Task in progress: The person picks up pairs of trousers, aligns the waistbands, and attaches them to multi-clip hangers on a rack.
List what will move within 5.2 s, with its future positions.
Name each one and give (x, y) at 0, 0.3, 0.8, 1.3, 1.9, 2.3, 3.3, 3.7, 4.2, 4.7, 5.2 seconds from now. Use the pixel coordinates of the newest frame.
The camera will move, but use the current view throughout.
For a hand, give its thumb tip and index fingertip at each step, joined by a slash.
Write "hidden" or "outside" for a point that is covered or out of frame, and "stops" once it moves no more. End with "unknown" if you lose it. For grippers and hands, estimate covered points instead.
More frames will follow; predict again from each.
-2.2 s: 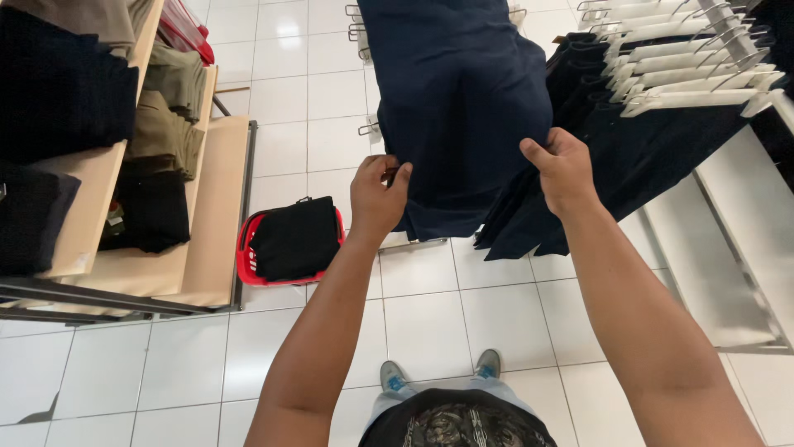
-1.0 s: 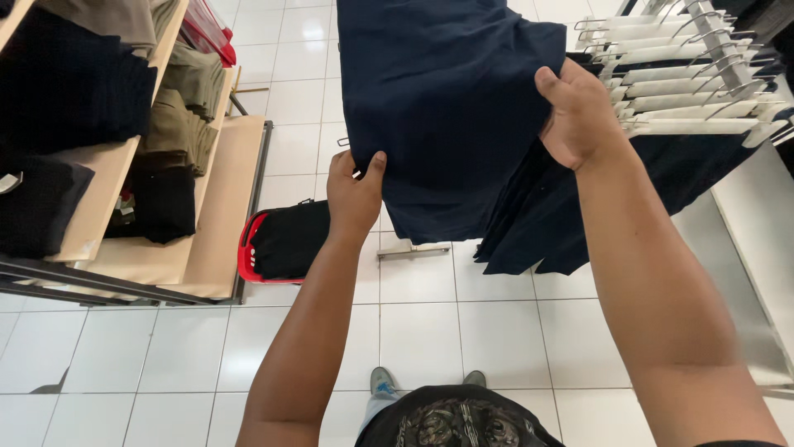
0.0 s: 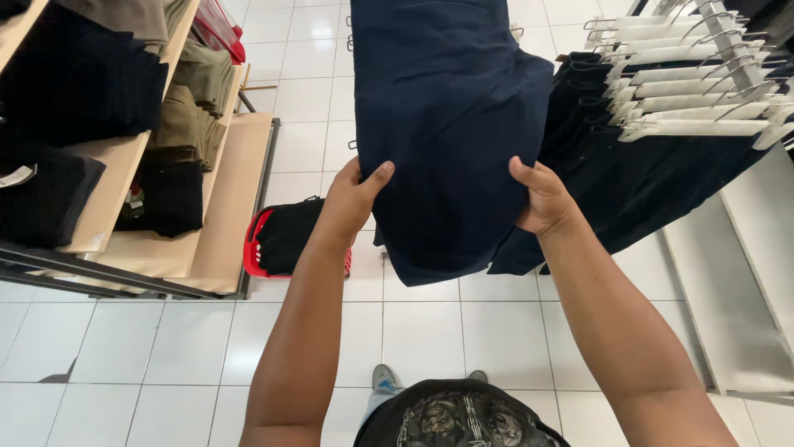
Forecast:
navy blue trousers: (447, 137) (459, 144) (450, 131) (454, 156) (442, 165) (432, 155) (514, 252) (723, 332) outside outside (747, 321)
left hand: (399, 163)/(383, 161) (391, 182)/(406, 166) (381, 121)/(388, 142) (374, 219)/(365, 219) (376, 199)/(375, 182) (382, 167)/(383, 155) (477, 233)/(483, 227) (697, 344)/(694, 353) outside (692, 298)/(690, 254) (625, 269)/(635, 246)
right hand: (510, 169)/(495, 158) (527, 164)/(500, 162) (541, 127)/(522, 119) (545, 216)/(523, 208) (546, 213)/(533, 194) (502, 178)/(493, 166) (540, 290)/(546, 265) (657, 383)/(724, 362) outside outside outside

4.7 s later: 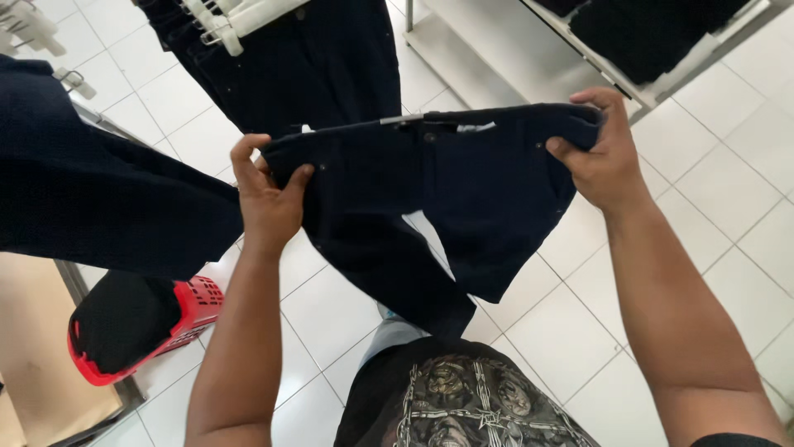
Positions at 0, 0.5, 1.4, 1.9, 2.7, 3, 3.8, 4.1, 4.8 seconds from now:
navy blue trousers: (422, 192) (378, 163) (420, 89) (441, 91) (436, 123) (418, 115) (378, 114) (388, 108) (389, 68)
white clip hanger: (267, 12) (267, 12) (267, 12) (267, 12) (267, 12) (267, 12) (267, 12) (267, 12) (290, 18)
left hand: (315, 175)/(267, 143) (265, 182)/(261, 157) (288, 132)/(289, 151) (426, 134)/(385, 130) (450, 68)/(423, 91) (407, 78)/(394, 104) (336, 80)/(340, 86) (366, 71)/(361, 69) (360, 46)/(362, 43)
right hand: (543, 146)/(571, 110) (499, 114)/(488, 112) outside (453, 14)/(458, 3) (459, 21)/(458, 0) (438, 45)/(439, 32) (396, 73)/(399, 64) (411, 58)/(414, 50) outside

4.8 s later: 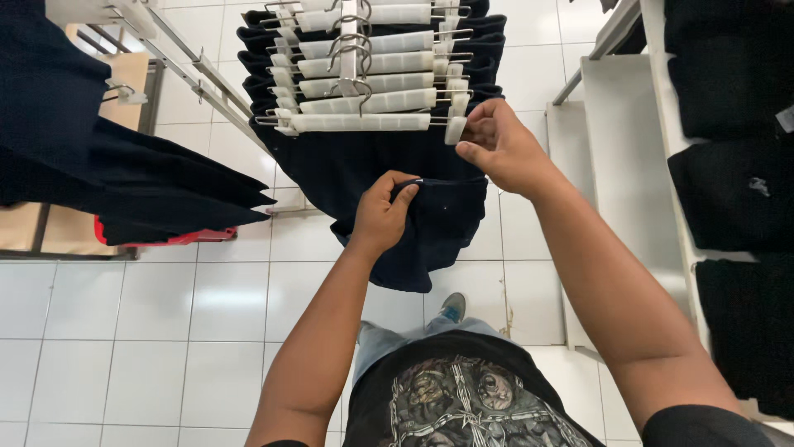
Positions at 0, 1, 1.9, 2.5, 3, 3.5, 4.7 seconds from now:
navy blue trousers: (428, 230) (436, 206) (441, 200) (409, 209) (373, 202) (354, 187) (313, 192)
white clip hanger: (362, 122) (364, 145) (369, 147) (378, 148) (389, 146) (401, 138) (361, 126)
left hand: (413, 190)/(420, 186) (443, 164)/(443, 162) (445, 179)/(425, 172) (338, 228)/(323, 231) (295, 205)/(281, 199) (289, 177)/(263, 137) (274, 174)/(267, 151)
right hand: (459, 158)/(473, 126) (452, 139)/(453, 131) (463, 182)/(462, 155) (472, 179)/(470, 155) (473, 166)/(469, 151) (466, 163)/(467, 150) (274, 157)/(288, 143)

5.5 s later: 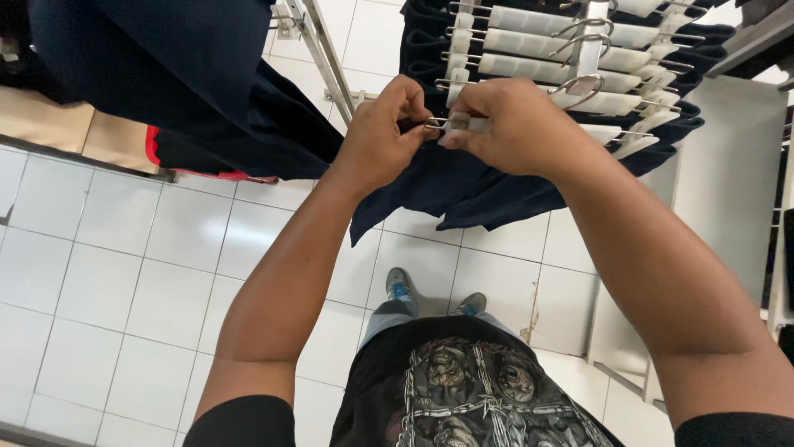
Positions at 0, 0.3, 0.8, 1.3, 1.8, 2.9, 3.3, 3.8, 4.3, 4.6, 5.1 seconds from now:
navy blue trousers: (465, 189) (450, 181) (496, 176) (486, 191) (521, 232) (491, 244) (513, 290) (518, 357) (538, 423) (516, 432) outside
left hand: (435, 136)/(420, 123) (419, 148)/(399, 108) (391, 177)/(380, 164) (375, 173)/(367, 172) (484, 257)/(496, 260) (440, 362)/(430, 354) (432, 349)/(434, 361) outside/(453, 445) outside outside outside
right hand: (450, 149)/(465, 134) (464, 178)/(469, 134) (564, 211)/(592, 185) (544, 279)/(551, 253) (583, 296)/(573, 282) (510, 384)/(510, 382) (565, 397)/(551, 397) outside outside outside outside

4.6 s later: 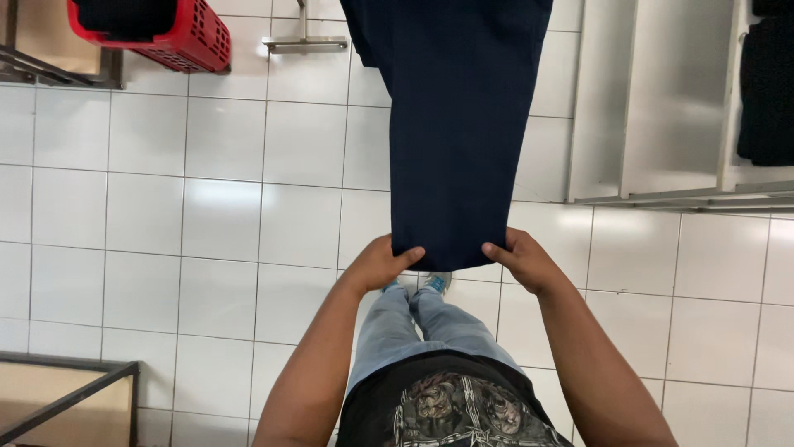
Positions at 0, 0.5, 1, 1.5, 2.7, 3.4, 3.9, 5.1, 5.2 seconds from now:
navy blue trousers: (457, 118) (442, 173) (413, 211) (435, 202) (479, 12) outside outside outside outside
left hand: (425, 252)/(417, 252) (386, 252)/(385, 264) (380, 318)/(379, 323) (389, 315)/(389, 337) (428, 147)/(430, 142) outside (311, 55)/(322, 36) (316, 130)/(315, 145) (318, 129)/(321, 147)
right hand: (482, 248)/(478, 248) (495, 263)/(485, 274) (430, 327)/(429, 319) (477, 318)/(466, 320) (463, 160)/(460, 164) (428, 34)/(430, 35) (384, 29)/(377, 20) (415, 134)/(408, 131) (414, 132)/(409, 143)

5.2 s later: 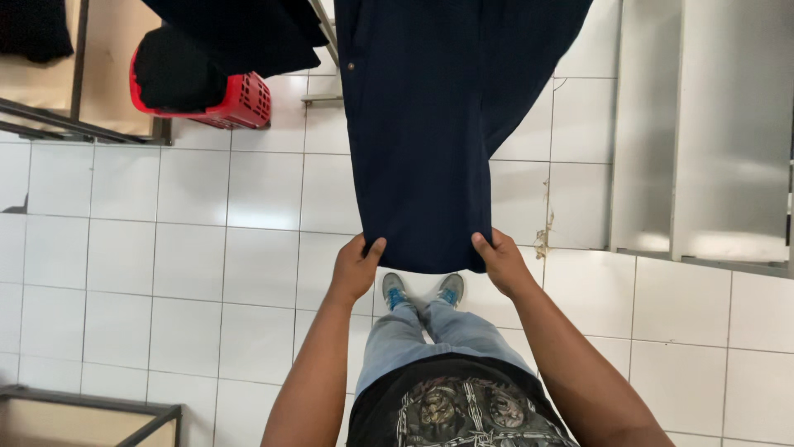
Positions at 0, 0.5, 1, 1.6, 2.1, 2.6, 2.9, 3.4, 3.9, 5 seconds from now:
navy blue trousers: (428, 112) (409, 151) (401, 214) (384, 247) (396, 282) (408, 313) (419, 321) (413, 279) (394, 174) outside
left hand: (383, 238)/(383, 249) (356, 236)/(370, 243) (371, 318)/(366, 332) (357, 348)/(361, 346) (361, 373)/(367, 382) (420, 445)/outside (396, 420)/(402, 438) (413, 407)/(409, 407) (394, 296)/(386, 283) outside
right hand: (475, 235)/(469, 243) (477, 245)/(465, 251) (437, 321)/(440, 326) (415, 368)/(419, 353) (450, 374)/(443, 383) (434, 427)/(438, 422) (471, 424)/(463, 435) (464, 399)/(457, 406) (431, 298)/(427, 296) outside

